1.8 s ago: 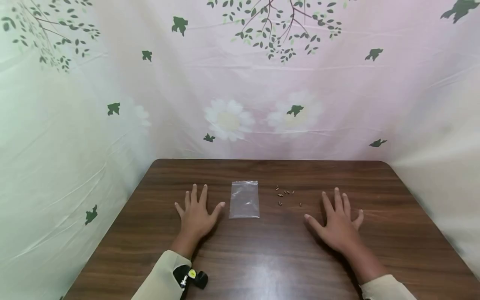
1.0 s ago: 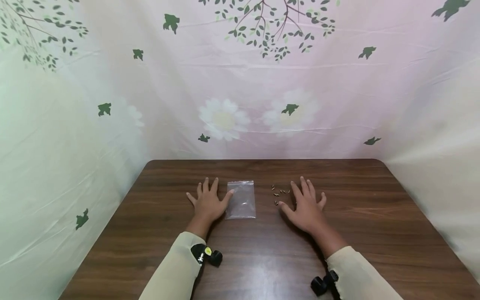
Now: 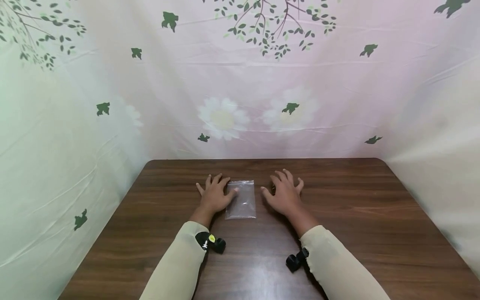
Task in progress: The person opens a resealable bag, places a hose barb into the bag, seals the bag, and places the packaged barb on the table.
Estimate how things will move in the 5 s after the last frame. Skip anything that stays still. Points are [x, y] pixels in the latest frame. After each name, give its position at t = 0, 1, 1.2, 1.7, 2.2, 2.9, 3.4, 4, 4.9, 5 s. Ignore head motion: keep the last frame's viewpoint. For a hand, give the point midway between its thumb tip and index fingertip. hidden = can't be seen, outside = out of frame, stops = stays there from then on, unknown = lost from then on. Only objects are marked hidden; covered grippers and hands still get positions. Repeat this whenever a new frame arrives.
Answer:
left hand: [237, 184] [235, 185] [235, 186] [234, 189] [235, 193] [235, 193] [237, 193] [246, 194] [250, 195] [250, 195]
right hand: [271, 183] [259, 187] [256, 189] [256, 196] [255, 198] [255, 196] [254, 196] [257, 202] stops

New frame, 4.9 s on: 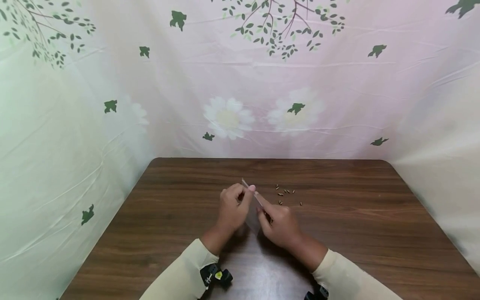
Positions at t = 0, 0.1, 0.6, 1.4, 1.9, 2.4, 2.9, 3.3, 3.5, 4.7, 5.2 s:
left hand: [255, 195] [255, 194] [255, 194] [255, 191] [260, 192] [261, 193] [262, 189] stops

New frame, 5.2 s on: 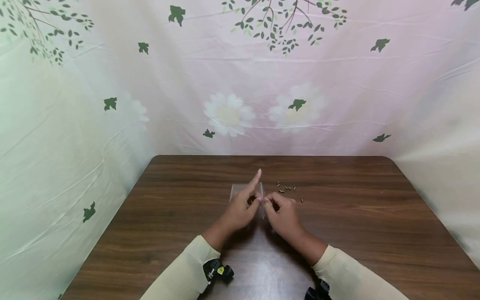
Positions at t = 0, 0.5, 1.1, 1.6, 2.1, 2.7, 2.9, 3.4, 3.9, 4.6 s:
left hand: [265, 185] [257, 182] [262, 185] [262, 185] [264, 194] [270, 197] [270, 199] [268, 199] [265, 191] [264, 187]
right hand: [269, 204] [279, 199] [271, 203] [262, 205] [267, 201] [265, 203] [266, 200] [274, 194] [284, 190] [289, 189]

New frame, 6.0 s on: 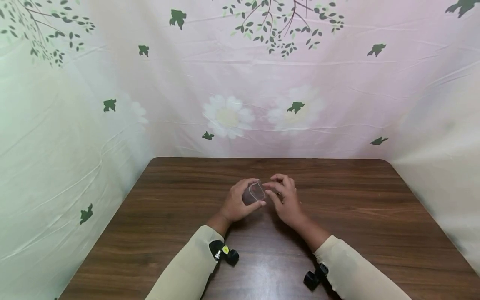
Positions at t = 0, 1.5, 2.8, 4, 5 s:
small metal hose barb: hidden hidden hidden [293, 190] [261, 192]
right hand: [270, 190] [282, 189] [287, 189] [299, 192] [265, 196]

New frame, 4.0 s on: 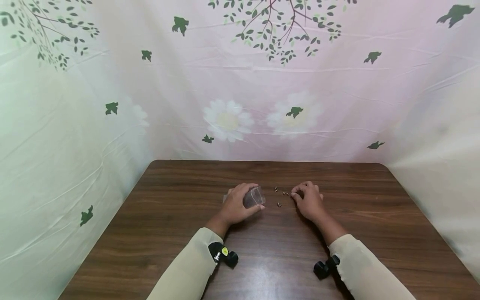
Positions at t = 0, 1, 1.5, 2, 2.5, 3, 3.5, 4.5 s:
small metal hose barb: [292, 194] [259, 195] hidden hidden hidden hidden hidden hidden
small metal hose barb: hidden [299, 207] [299, 207] [299, 207] [299, 207] [298, 205] [291, 198] [260, 193]
right hand: [297, 195] [264, 199] [268, 199] [292, 198] [304, 201] [304, 208] [296, 202] [263, 197]

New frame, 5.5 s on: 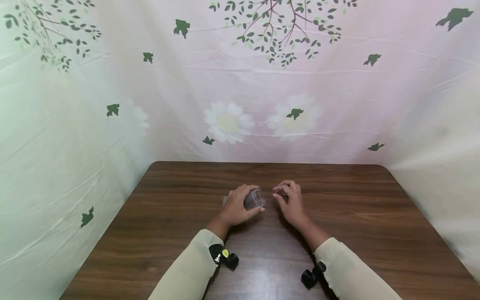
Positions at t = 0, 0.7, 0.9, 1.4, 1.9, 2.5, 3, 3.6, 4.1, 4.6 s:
small metal hose barb: [287, 196] [287, 196] [287, 196] [288, 195] [276, 192] [262, 196] [258, 195] hidden hidden hidden
right hand: [277, 194] [293, 196] [292, 197] [293, 197] [281, 195] [266, 199] [262, 200] [279, 194] [287, 196] [288, 198]

